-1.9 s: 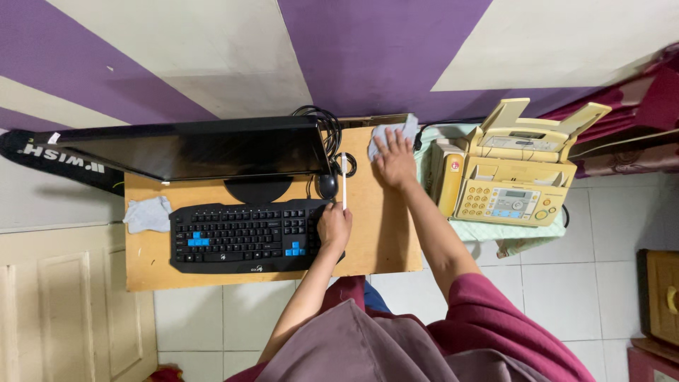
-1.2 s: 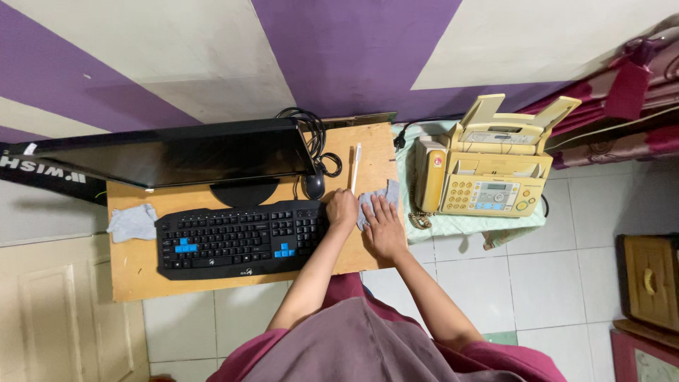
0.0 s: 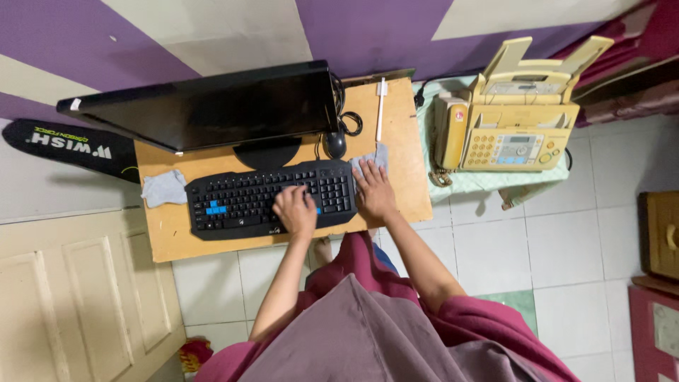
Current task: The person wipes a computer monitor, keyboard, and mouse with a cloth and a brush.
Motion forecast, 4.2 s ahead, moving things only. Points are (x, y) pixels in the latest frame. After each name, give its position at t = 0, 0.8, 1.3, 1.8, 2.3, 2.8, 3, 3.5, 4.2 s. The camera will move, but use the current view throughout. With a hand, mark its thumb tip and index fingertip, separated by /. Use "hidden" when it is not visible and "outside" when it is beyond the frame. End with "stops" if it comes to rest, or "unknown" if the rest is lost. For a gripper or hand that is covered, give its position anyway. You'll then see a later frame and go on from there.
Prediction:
small light blue-grey cloth: (370, 162) (374, 179) (422, 191) (384, 199) (400, 207) (343, 223) (318, 227) (314, 231) (234, 240)
left hand: (307, 194)/(305, 188) (247, 216)/(220, 218) (218, 213)/(187, 221) (220, 214)/(187, 217) (226, 215)/(192, 216) (227, 221)/(194, 216) (226, 223)/(193, 219) (204, 235)/(195, 222) (191, 243)/(189, 226)
right hand: (360, 192)/(356, 169) (360, 205)/(359, 182) (404, 202)/(410, 185) (377, 217)/(373, 197) (389, 221)/(390, 201) (340, 240)/(339, 220) (312, 244)/(312, 226) (311, 248)/(307, 229) (239, 258)/(228, 239)

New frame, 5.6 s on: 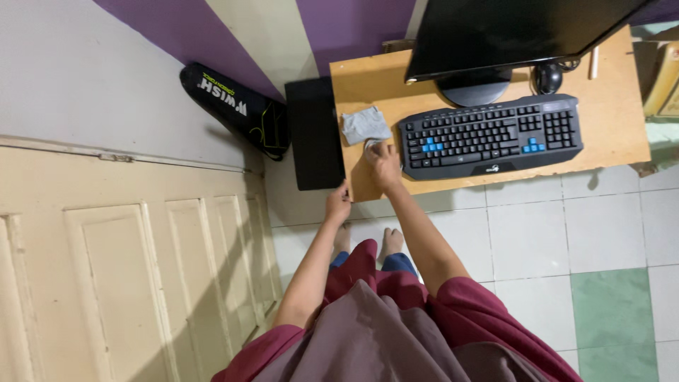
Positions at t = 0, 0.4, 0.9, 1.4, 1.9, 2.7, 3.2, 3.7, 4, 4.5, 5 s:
small light blue-grey cloth: (372, 149) (359, 171) (340, 144) (353, 179) (408, 188) (416, 193) (402, 193) (389, 182) (376, 162) (368, 159) (363, 110)
crumpled light grey cloth: (365, 124) (365, 124) (365, 124) (365, 124) (365, 124) (365, 124) (365, 124) (365, 124) (370, 123) (338, 122) (336, 137)
left hand: (348, 195)/(349, 178) (343, 199)/(349, 182) (342, 203)/(351, 185) (346, 200)/(352, 185) (361, 200)/(356, 190) (359, 201)/(347, 188) (367, 191)/(345, 180) (368, 162)/(358, 138) (363, 145)/(367, 128) (332, 137)/(330, 128) (322, 141)/(323, 129)
right hand: (376, 164)/(368, 150) (362, 189)/(356, 173) (345, 159)/(336, 142) (354, 199)/(348, 180) (413, 207)/(402, 189) (420, 214)/(409, 194) (406, 212)/(396, 203) (388, 199)/(384, 189) (378, 180)/(372, 168) (363, 180)/(366, 158) (351, 131)/(358, 111)

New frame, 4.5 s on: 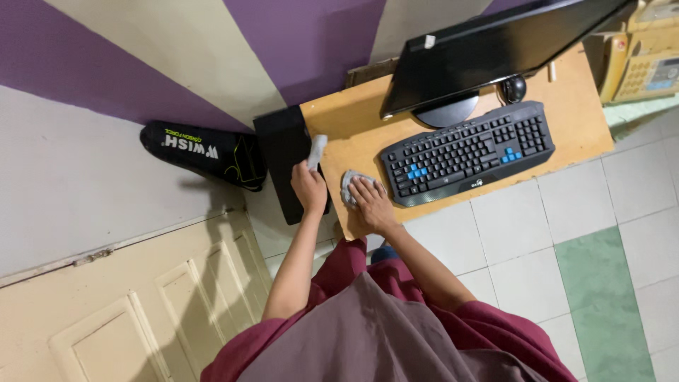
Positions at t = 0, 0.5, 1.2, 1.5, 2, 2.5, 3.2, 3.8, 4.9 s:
small light blue-grey cloth: (353, 186) (340, 139) (407, 150) (396, 140) (425, 133) (422, 135) (486, 116) (505, 151) (539, 100)
crumpled light grey cloth: (316, 152) (317, 166) (337, 150) stops
left hand: (314, 171)/(310, 162) (305, 175)/(303, 163) (378, 176)/(378, 165) (377, 173)/(376, 166) (379, 171)/(373, 165) (380, 168)/(373, 162) (439, 163)/(429, 142) (464, 186)/(459, 151) (512, 161)/(507, 121)
right hand: (352, 206)/(352, 185) (332, 162)/(335, 140) (406, 165)/(402, 150) (399, 161)/(390, 145) (437, 146)/(422, 138) (431, 149)/(420, 141) (487, 138)/(480, 122) (499, 172)/(498, 156) (535, 120)/(526, 106)

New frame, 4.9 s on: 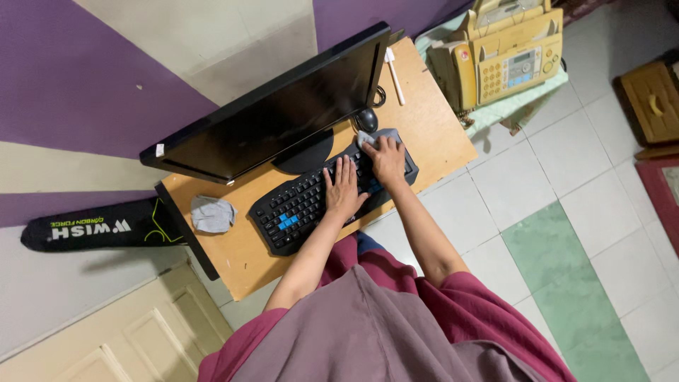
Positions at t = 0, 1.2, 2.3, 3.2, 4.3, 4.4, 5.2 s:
small light blue-grey cloth: (366, 139) (427, 141) stops
white toothbrush: (395, 77) (392, 76) (408, 160) (401, 147) (415, 177) (413, 177) (406, 171)
left hand: (368, 195)/(351, 160) (375, 192)/(352, 150) (384, 194)/(370, 160) (387, 198)/(372, 160) (388, 201)/(367, 168) stops
right hand: (376, 154)/(364, 143) (400, 111)/(401, 106) (427, 191)/(423, 169) (423, 177)/(418, 158) (435, 209)/(431, 190) (433, 208)/(429, 187) (426, 204)/(421, 182)

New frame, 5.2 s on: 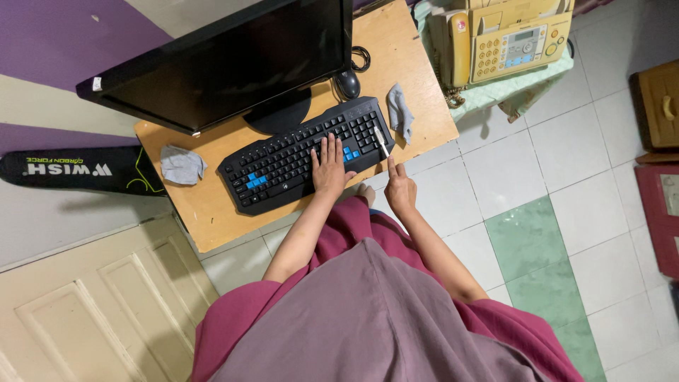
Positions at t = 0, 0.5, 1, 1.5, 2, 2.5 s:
white toothbrush: (383, 144) (373, 119) (376, 129) (384, 146) (389, 160) (378, 143)
right hand: (396, 180)/(392, 156) (388, 151)/(383, 129) (388, 164)/(385, 139) (399, 181)/(392, 157) (403, 194)/(398, 172) (393, 177)/(388, 153)

